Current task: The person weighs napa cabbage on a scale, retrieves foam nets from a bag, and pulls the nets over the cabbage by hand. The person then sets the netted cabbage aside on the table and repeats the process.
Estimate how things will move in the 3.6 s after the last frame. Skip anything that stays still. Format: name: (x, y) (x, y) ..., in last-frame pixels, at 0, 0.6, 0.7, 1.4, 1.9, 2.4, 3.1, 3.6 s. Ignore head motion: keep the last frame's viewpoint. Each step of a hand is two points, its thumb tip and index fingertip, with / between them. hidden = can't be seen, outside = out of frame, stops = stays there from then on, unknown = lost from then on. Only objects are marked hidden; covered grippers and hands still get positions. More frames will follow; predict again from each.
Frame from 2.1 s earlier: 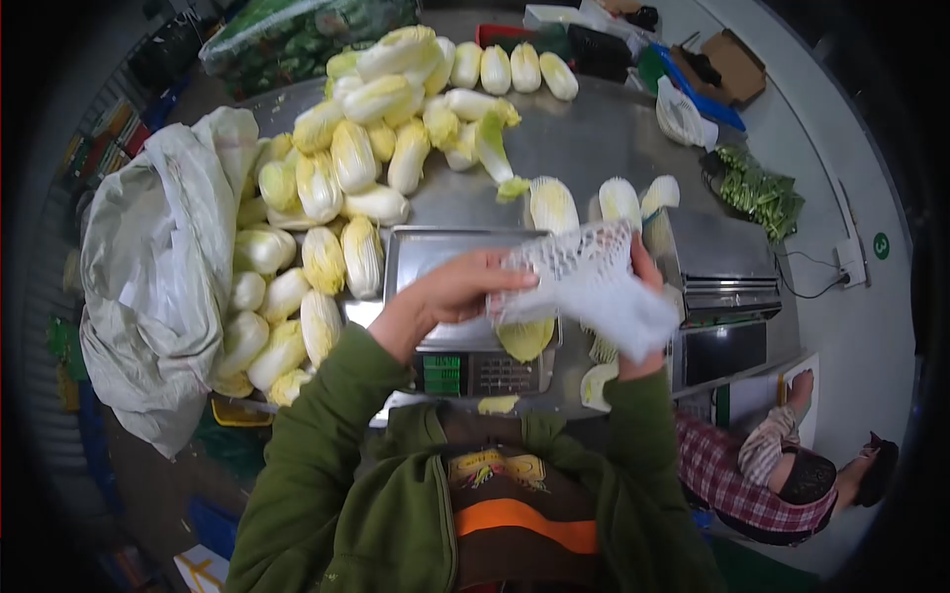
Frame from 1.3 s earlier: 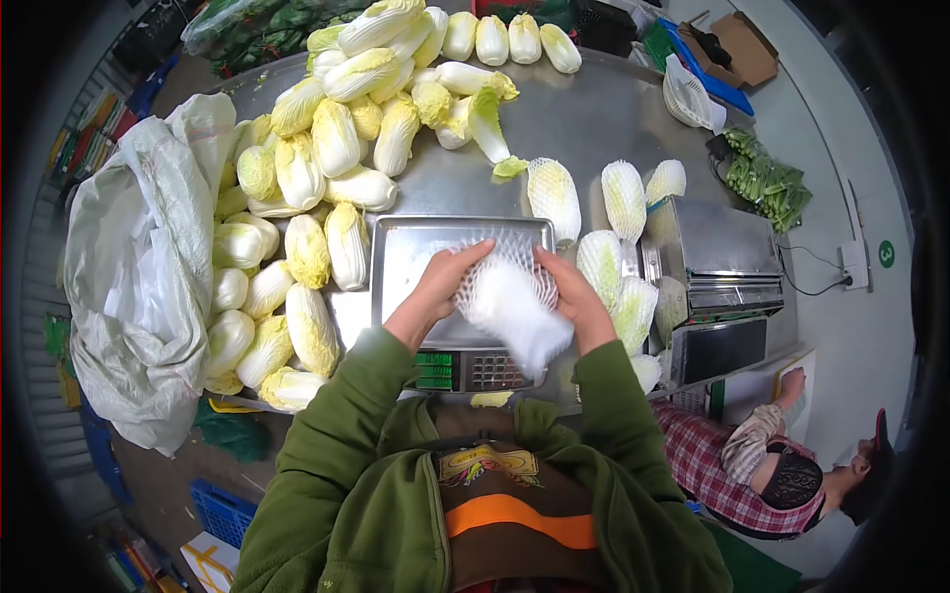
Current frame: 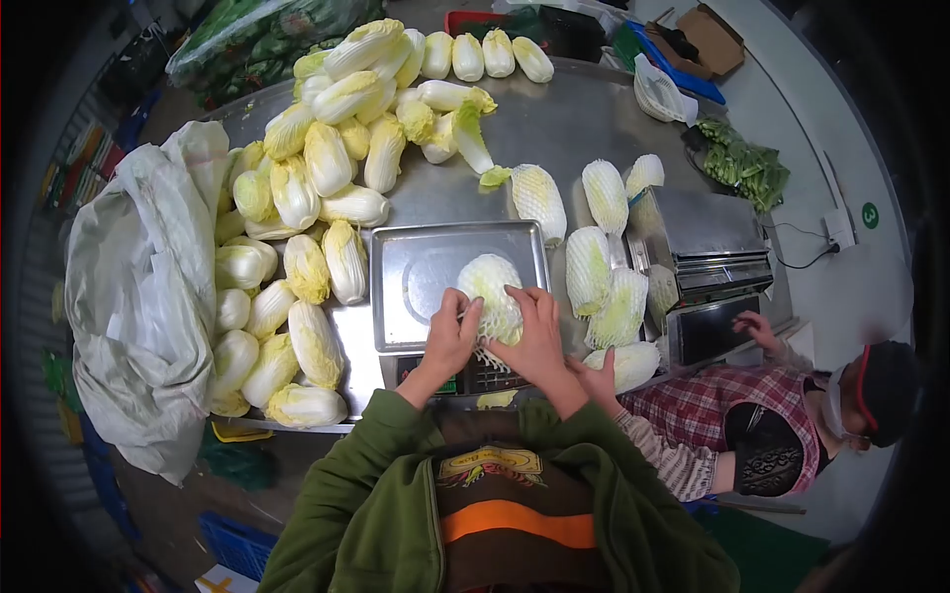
yellow-tipped napa cabbage: (490, 299) (495, 318) (495, 318) (488, 321) (497, 321) (627, 376) (633, 362) (633, 362)
white foam net sleeve: (490, 301) (497, 319) (491, 321) (486, 318) (497, 321) (627, 376) (633, 362) (633, 362)
pale green napa cabbage: (252, 194) (252, 194) (252, 194) (252, 194) (252, 194) (252, 194) (251, 189) (381, 282)
left hand: (477, 303)/(466, 307) (469, 348)/(465, 343) (461, 338)/(461, 342) (485, 309)/(460, 308) (509, 322)/(483, 301) (577, 399)/(575, 347) (264, 185)/(239, 206) (299, 325)/(303, 269)
right hand: (492, 337)/(513, 295) (543, 332)/(543, 333) (559, 314)/(558, 309) (512, 298)/(515, 293) (529, 318)/(531, 300) (636, 384)/(637, 376) (586, 311)/(597, 300) (409, 255)/(398, 253)

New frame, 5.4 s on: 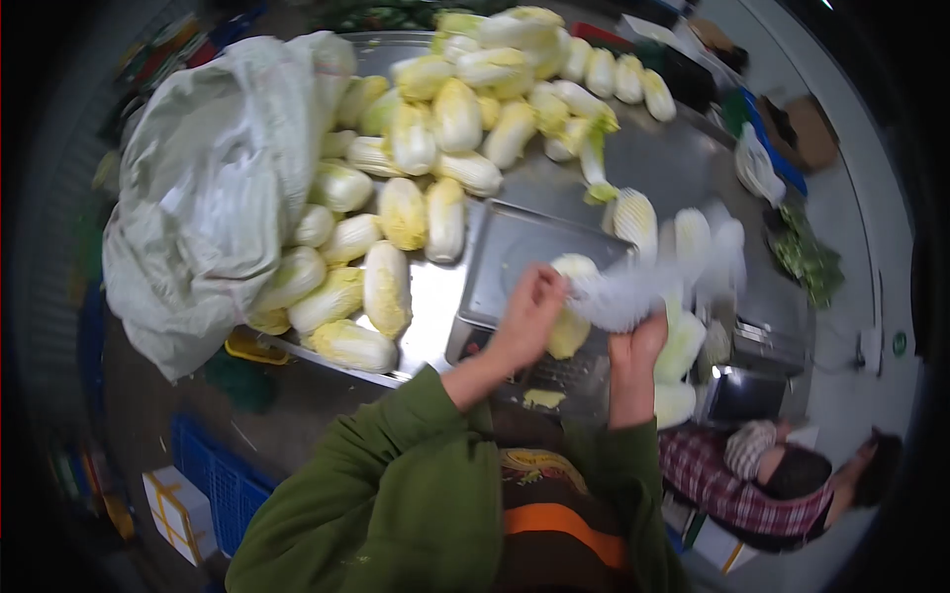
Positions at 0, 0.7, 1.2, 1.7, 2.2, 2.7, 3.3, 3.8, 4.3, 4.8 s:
pale green napa cabbage: (568, 304) (568, 304) (568, 310) (603, 315) (585, 304) (601, 306) (601, 314) (666, 375) (626, 376) (633, 370)
white foam net sleeve: (646, 282) (574, 278) (553, 331) (598, 322) (584, 301) (599, 305) (601, 314) (666, 375) (626, 376) (633, 370)
left hand: (564, 283)/(559, 285) (555, 252)/(535, 264) (557, 250)/(557, 268) (573, 246)/(567, 263) (552, 287)/(559, 300) (601, 311)/(587, 298) (576, 313)/(561, 296) (634, 418)/(658, 359) (422, 200)/(375, 195) (391, 198)/(400, 201)
right hand: (656, 291)/(643, 271) (593, 282)/(602, 281) (588, 280)/(591, 298) (615, 260)/(619, 275) (605, 315)/(598, 310) (606, 333)/(626, 311) (649, 379)/(655, 365) (654, 401)/(666, 385) (617, 389)/(651, 364) (552, 284)/(562, 263)

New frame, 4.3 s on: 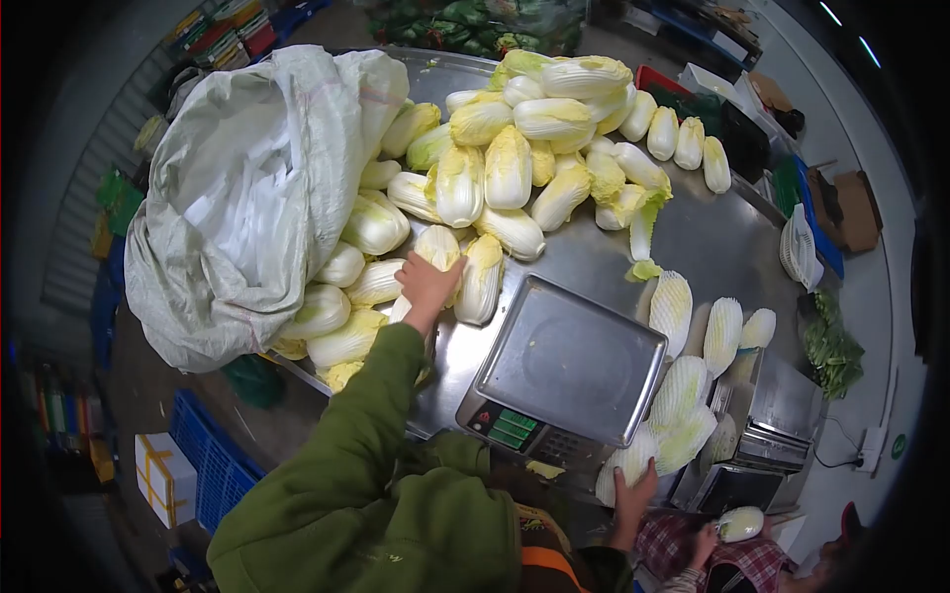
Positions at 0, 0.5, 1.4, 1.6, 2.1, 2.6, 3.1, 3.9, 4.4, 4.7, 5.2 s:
yellow napa cabbage: (435, 255) (437, 271) (581, 395) (604, 402) (604, 402) (604, 402) (604, 402) (613, 398) (576, 423) (595, 398) (596, 402)
white foam net sleeve: hidden hidden (261, 214) (376, 319) (533, 338) (622, 388) (624, 429) (618, 400) (578, 418) (594, 400) (597, 400)
left hand: (459, 262)/(410, 246) (425, 261)/(435, 261) (275, 213)/(268, 208) (412, 305)/(405, 274) (539, 379)/(547, 354) (572, 393)/(573, 393) (603, 392)/(599, 401) (612, 345)/(612, 362) (561, 381)/(550, 388) (573, 385)/(570, 392) (547, 405)/(545, 398)
right hand: (616, 475)/(654, 457) (574, 386)/(588, 364) (586, 353)/(612, 328) (499, 330)/(514, 281) (565, 374)/(569, 365) (634, 390)/(631, 384) (674, 404)/(666, 393) (649, 364)/(631, 366) (605, 391)/(612, 399) (603, 409)/(599, 404) (612, 452)/(600, 454)

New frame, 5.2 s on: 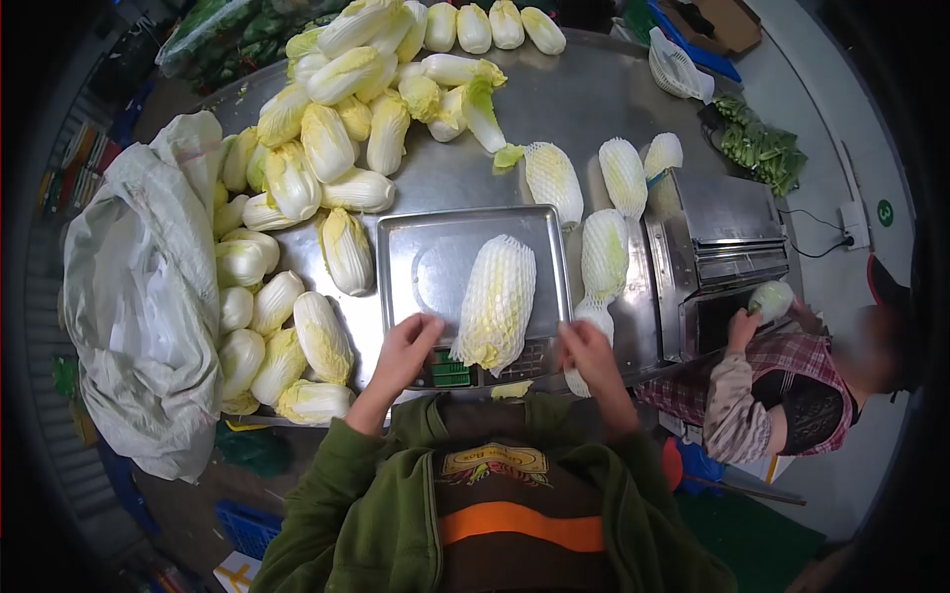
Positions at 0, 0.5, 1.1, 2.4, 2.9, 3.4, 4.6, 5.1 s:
yellow napa cabbage: (496, 304) (640, 327) stops
white foam net sleeve: (496, 301) (640, 327) stops
white and yellow napa cabbage: (346, 252) (346, 252) (342, 225) (513, 305) (513, 305) (513, 305) (515, 279) (523, 316)
white foam net sleeve: hidden hidden hidden (185, 259) (350, 387) (482, 250) (514, 277) (521, 314)
left hand: (443, 332)/(445, 325) (384, 277)/(355, 265) (356, 271)/(337, 228) (172, 257)/(174, 250) (371, 295)/(394, 265) (416, 283)/(425, 289) (480, 237)/(489, 251) (485, 284)/(489, 297)
right hand: (547, 345)/(541, 352) (651, 339)/(660, 317) (617, 301)/(628, 287) (403, 308)/(392, 284) (413, 290)/(413, 276) (525, 263)/(517, 250) (540, 228)/(525, 242) (533, 275)/(543, 279)

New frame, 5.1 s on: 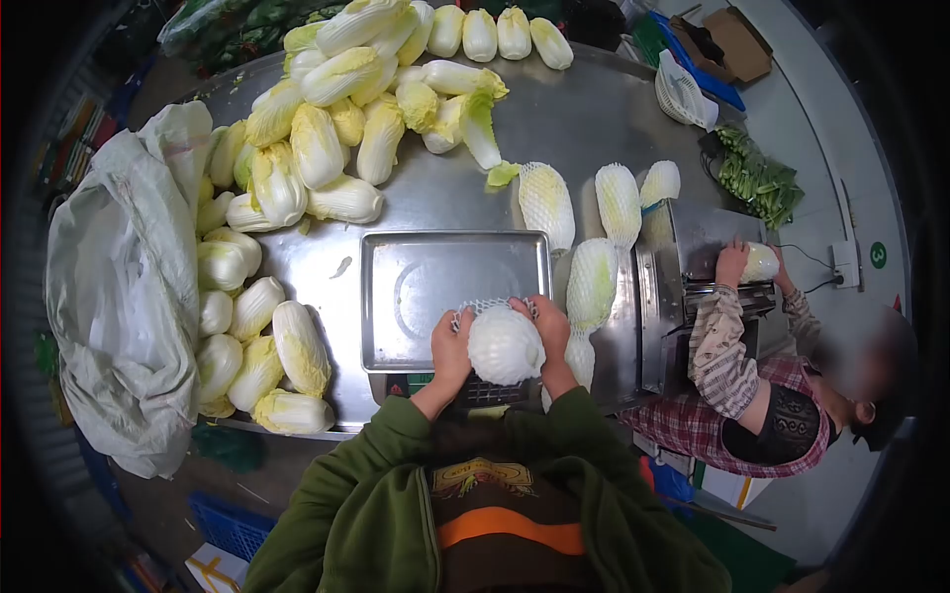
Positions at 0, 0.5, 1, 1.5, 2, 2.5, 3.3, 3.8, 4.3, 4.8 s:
white and yellow napa cabbage: (505, 345) (487, 318) (527, 330) (622, 368) (611, 365) stops
white foam net sleeve: (503, 341) (486, 318) (528, 328) (623, 368) (611, 365) stops
green-tipped napa cabbage: (227, 261) (227, 261) (227, 261) (227, 261) (225, 241) (483, 337) (513, 344) stops
white foam net sleeve: hidden hidden hidden hidden hidden hidden (188, 293) (463, 423) (560, 371) (587, 300)
left hand: (469, 311)/(472, 323) (462, 372)/(455, 388) (536, 413)/(531, 368) (256, 299)/(231, 277) (240, 274)/(227, 222) (222, 294)/(210, 266) (164, 280)/(159, 276) (387, 349)/(386, 312) (461, 352)/(459, 345) (451, 278)/(464, 280)
right hand: (519, 303)/(527, 307) (510, 376)/(504, 375) (556, 332)/(539, 324) (617, 370)/(648, 358) (554, 327)/(565, 306) (492, 324)/(498, 298) (362, 311)/(360, 276) (404, 345)/(403, 317) (478, 341)/(492, 319) (554, 315)/(541, 311)

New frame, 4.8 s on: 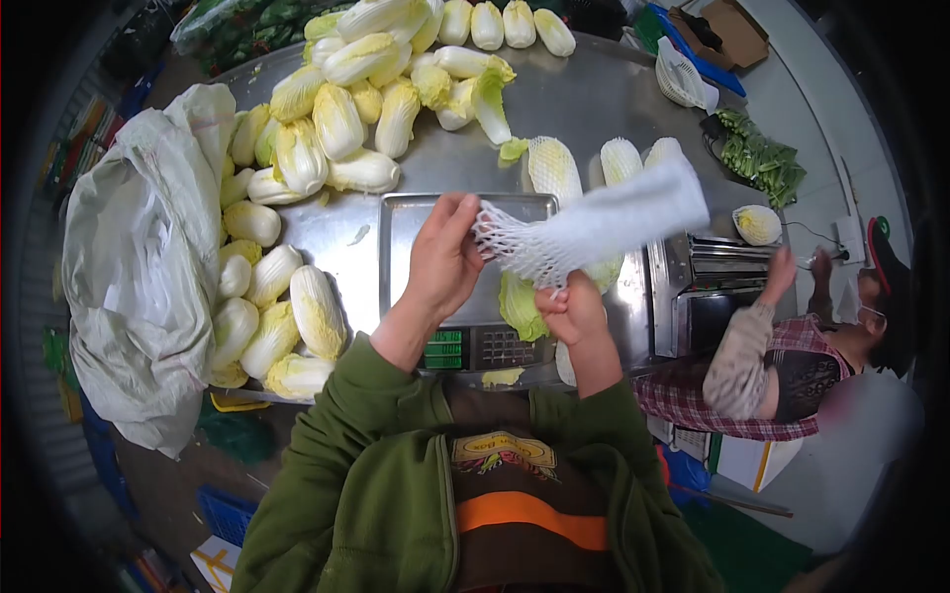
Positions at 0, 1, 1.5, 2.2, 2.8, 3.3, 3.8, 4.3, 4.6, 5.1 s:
green-tipped napa cabbage: (527, 296) (535, 282) (526, 276) (525, 254) (658, 319) (608, 309) stops
white foam net sleeve: (594, 225) (541, 230) (537, 268) (525, 254) (658, 318) (608, 309) stops
white and yellow napa cabbage: (300, 157) (300, 157) (300, 157) (300, 157) (300, 157) (300, 158) (425, 292) (481, 265) (495, 261) (495, 261)
white foam net sleeve: hidden hidden hidden hidden hidden hidden hidden (138, 260) (133, 239) (289, 336)
left hand: (469, 199)/(480, 205) (509, 225)/(500, 241) (498, 235)/(499, 247) (490, 266)/(491, 298) (350, 212)/(341, 212) (313, 163)/(292, 177) (390, 267)/(407, 258) (155, 266)/(143, 269) (149, 238)/(145, 236) (309, 252)/(321, 238)
right hand: (565, 256)/(552, 252) (567, 232)/(566, 234) (556, 242)/(555, 254) (556, 271)/(537, 269) (650, 335)/(669, 326) (646, 309)/(656, 297) (443, 309)/(419, 237) (471, 271)/(501, 221) (467, 254)/(478, 219) (352, 250)/(354, 222)

